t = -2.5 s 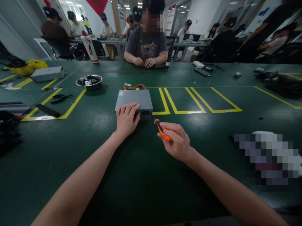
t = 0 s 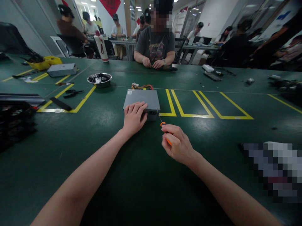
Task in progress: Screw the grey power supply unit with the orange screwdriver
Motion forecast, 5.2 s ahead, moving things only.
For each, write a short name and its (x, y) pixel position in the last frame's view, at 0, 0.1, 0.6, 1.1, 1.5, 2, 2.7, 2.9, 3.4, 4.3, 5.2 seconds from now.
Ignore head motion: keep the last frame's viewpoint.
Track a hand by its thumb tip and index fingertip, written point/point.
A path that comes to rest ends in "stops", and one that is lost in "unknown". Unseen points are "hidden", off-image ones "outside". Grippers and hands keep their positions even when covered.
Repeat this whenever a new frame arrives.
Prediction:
orange and black screwdriver: (165, 130) (165, 129) (166, 129) (165, 130) (165, 130) (166, 129) (161, 134) (162, 134) (155, 133) stops
left hand: (146, 114)/(148, 106) (146, 114)/(148, 106) (146, 114)/(148, 106) (146, 114)/(148, 106) (146, 114)/(148, 106) (146, 113)/(148, 106) (146, 113)/(148, 106) (146, 114)/(148, 106) (145, 114)/(148, 106) (145, 114)/(148, 106) (138, 109)/(130, 96)
right hand: (165, 138)/(161, 139) (164, 138)/(163, 138) (162, 138)/(166, 134) (161, 139)/(164, 133) (165, 137)/(164, 135) (164, 134)/(167, 131) (164, 142)/(160, 141) (161, 143)/(159, 141) (156, 141)/(153, 139) (156, 141)/(155, 138) (155, 144)/(153, 138)

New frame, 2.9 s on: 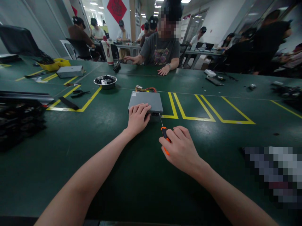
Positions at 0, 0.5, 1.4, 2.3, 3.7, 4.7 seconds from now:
orange and black screwdriver: (165, 134) (158, 133) stops
left hand: (149, 115)/(152, 108) (148, 115)/(152, 108) (149, 115)/(151, 107) (143, 110)/(135, 98) (134, 106)/(132, 100) (134, 106)/(132, 100)
right hand: (164, 143)/(162, 141) (159, 140)/(156, 139) (159, 141)/(158, 138) (158, 143)/(156, 137) (153, 146)/(154, 136) (159, 142)/(157, 136)

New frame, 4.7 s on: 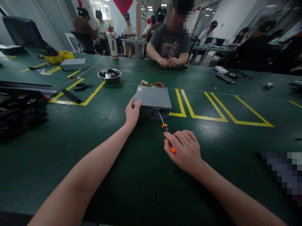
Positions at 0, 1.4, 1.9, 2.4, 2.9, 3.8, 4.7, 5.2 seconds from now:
left hand: (140, 101)/(137, 95) (139, 101)/(137, 95) (140, 101)/(137, 95) (140, 101)/(137, 94) (151, 110)/(156, 102) (152, 111)/(157, 103) stops
right hand: (168, 142)/(165, 135) (167, 142)/(162, 137) (162, 144)/(161, 135) (158, 146)/(160, 134) (159, 145)/(159, 134) (161, 143)/(162, 130) (168, 143)/(162, 136) (169, 143)/(165, 138)

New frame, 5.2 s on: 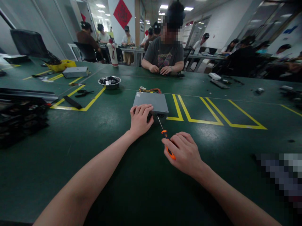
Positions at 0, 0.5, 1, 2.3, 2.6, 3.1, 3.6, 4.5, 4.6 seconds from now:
left hand: (153, 116)/(154, 109) (152, 117)/(154, 109) (151, 116)/(152, 109) (155, 115)/(157, 118) (154, 115)/(157, 118) (156, 115)/(157, 117) (155, 115)/(157, 117) (152, 113)/(154, 111) (151, 115)/(156, 108)
right hand: (167, 146)/(163, 141) (166, 144)/(162, 139) (161, 143)/(158, 135) (161, 144)/(161, 135) (165, 144)/(161, 135) (166, 142)/(162, 134) (166, 143)/(163, 134) (163, 144)/(163, 135) (161, 143)/(167, 131)

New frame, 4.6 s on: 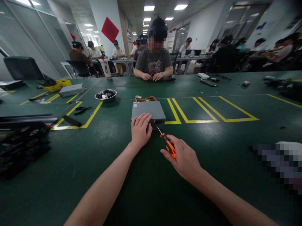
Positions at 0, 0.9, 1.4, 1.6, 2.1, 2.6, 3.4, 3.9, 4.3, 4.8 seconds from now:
orange and black screwdriver: (166, 140) (163, 141) (162, 142) (162, 141) (163, 140) (162, 142) (173, 142) stops
right hand: (163, 151)/(167, 138) (167, 149)/(162, 143) (163, 150)/(161, 144) (162, 151)/(160, 145) (163, 150)/(162, 145) (165, 151)/(159, 146) (175, 149)/(170, 145) (172, 149)/(171, 144) (176, 151)/(171, 146) (176, 151)/(170, 146)

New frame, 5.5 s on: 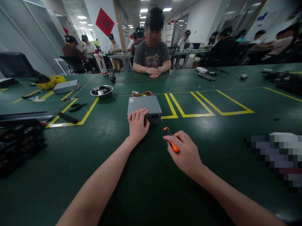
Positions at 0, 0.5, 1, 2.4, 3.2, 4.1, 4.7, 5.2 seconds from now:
orange and black screwdriver: (169, 134) (169, 134) (168, 135) (172, 133) (170, 134) (164, 137) (163, 135) (161, 135)
left hand: (147, 120)/(149, 112) (146, 120)/(149, 112) (147, 120)/(149, 111) (139, 114)/(145, 110) (145, 117)/(148, 114) stops
right hand: (170, 143)/(165, 138) (172, 143)/(166, 139) (170, 144)/(166, 139) (171, 139)/(172, 131) (169, 140)/(167, 134) (165, 145)/(162, 137) (164, 142)/(161, 135) (160, 142)/(161, 133)

